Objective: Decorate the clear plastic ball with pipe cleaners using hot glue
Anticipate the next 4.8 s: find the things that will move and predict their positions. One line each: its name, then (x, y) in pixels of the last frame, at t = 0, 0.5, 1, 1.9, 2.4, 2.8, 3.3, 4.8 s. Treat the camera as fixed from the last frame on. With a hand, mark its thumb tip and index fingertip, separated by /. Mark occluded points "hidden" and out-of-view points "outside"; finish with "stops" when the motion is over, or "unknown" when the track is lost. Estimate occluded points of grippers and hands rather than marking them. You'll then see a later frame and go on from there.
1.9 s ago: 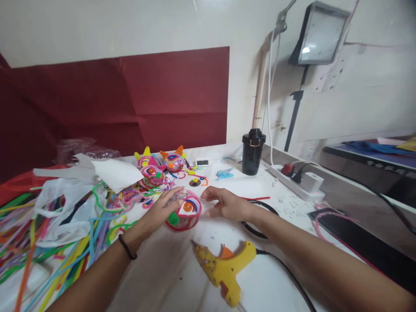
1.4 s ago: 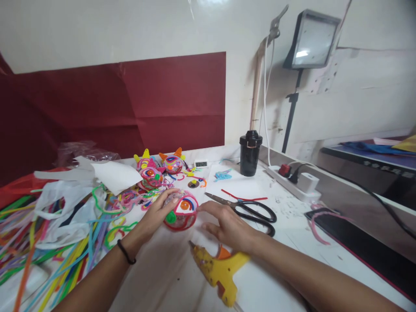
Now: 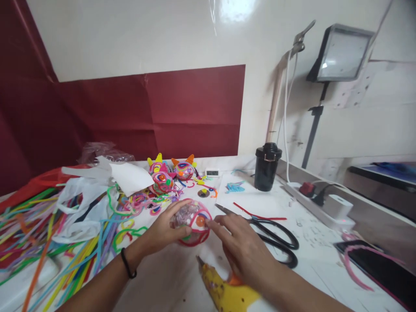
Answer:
left hand: (193, 227)/(191, 201) (192, 231)/(192, 203) (192, 231)/(193, 203) (194, 226)/(188, 199) (196, 227)/(187, 199) (191, 220)/(188, 201) (185, 212)/(186, 199) (186, 200)/(186, 194)
right hand: (222, 244)/(204, 223) (211, 259)/(198, 225) (209, 248)/(198, 226) (206, 240)/(203, 208) (198, 236)/(197, 206) (202, 234)/(199, 206) (207, 232)/(204, 205) (213, 234)/(205, 206)

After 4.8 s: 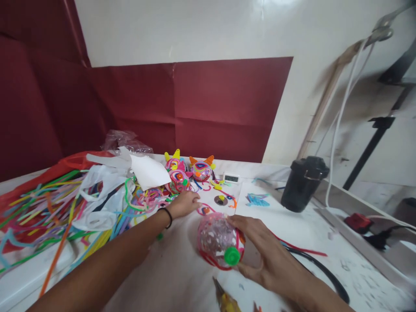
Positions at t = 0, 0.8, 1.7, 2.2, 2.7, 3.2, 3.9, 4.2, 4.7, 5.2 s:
pink teardrop pipe cleaner eye: (205, 210) (207, 209) (191, 221) (197, 236) (196, 234) (198, 235) (200, 236) (200, 235) (199, 239) (200, 240)
left hand: (203, 204)/(202, 197) (209, 206)/(208, 201) (197, 222)/(194, 209) (207, 244)/(201, 225) (204, 241)/(200, 225) (205, 241)/(204, 224) (206, 242)/(207, 225) (206, 244)/(208, 225) (209, 247)/(212, 226) (209, 246)/(211, 229)
right hand: (237, 257)/(231, 223) (233, 259)/(228, 225) (234, 263)/(229, 221) (234, 264)/(229, 222) (232, 266)/(228, 220) (235, 259)/(229, 218) (235, 258)/(228, 220) (236, 261)/(229, 221) (216, 249)/(218, 230) (215, 246)/(216, 230)

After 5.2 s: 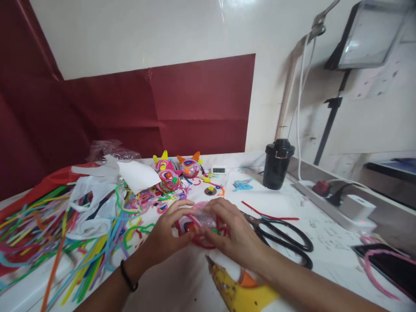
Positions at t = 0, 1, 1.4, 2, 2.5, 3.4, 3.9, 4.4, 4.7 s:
left hand: (196, 229)/(197, 215) (185, 226)/(193, 214) (185, 225)/(194, 213) (188, 227)/(195, 215) (189, 228)/(197, 214) (191, 228)/(197, 215) (191, 226)/(196, 214) stops

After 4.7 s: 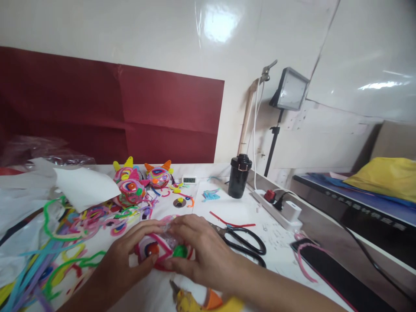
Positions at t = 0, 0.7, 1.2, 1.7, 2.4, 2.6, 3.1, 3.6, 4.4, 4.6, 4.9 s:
pink teardrop pipe cleaner eye: (153, 249) (154, 248) (155, 249) (154, 250) (156, 250) (156, 248) (157, 247) (157, 244) stops
left hand: (155, 247)/(162, 230) (153, 247)/(159, 229) (153, 248)/(161, 232) (152, 250)/(164, 234) (153, 250)/(165, 233) (154, 246)/(166, 228) (156, 246)/(161, 239) (159, 249)/(164, 236) (166, 249)/(169, 235) stops

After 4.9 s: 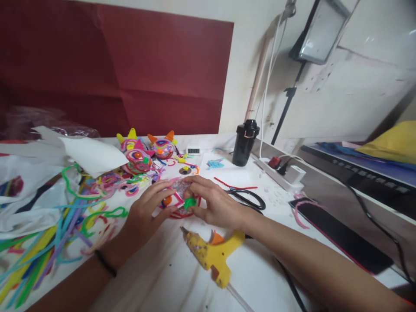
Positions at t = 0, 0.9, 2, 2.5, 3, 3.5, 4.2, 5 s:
pink teardrop pipe cleaner eye: (168, 199) (167, 197) (165, 196) (157, 191) (147, 185) (138, 187) (139, 189) (173, 168)
large black scissors: (242, 197) (242, 197) (242, 197) (242, 197) (229, 196) (226, 197) (240, 190) (253, 195)
left hand: (172, 203)/(175, 193) (168, 207)/(177, 202) (170, 201)/(169, 183) unknown
right hand: (192, 208)/(186, 203) (193, 209)/(184, 204) (271, 184)/(268, 180) (306, 216)/(303, 219) (246, 207)/(239, 201) (243, 207)/(234, 195) (246, 201)/(248, 187) (232, 214)/(230, 192)

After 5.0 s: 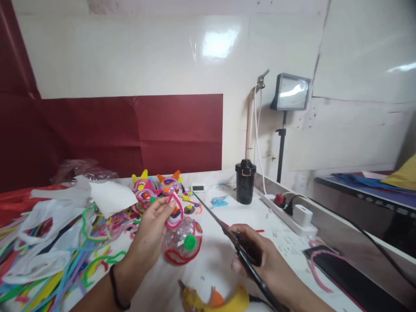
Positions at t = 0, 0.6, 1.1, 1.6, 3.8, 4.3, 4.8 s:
pink teardrop pipe cleaner eye: (174, 211) (191, 213) (196, 219) (198, 222) (196, 226) stops
left hand: (178, 202)/(174, 199) (194, 203)/(186, 198) (200, 209)/(191, 205) (199, 209)/(193, 207) (197, 212)/(192, 217) stops
right hand: (229, 264)/(228, 237) (229, 267)/(229, 242) (227, 272)/(228, 250) (223, 280)/(229, 256) unknown

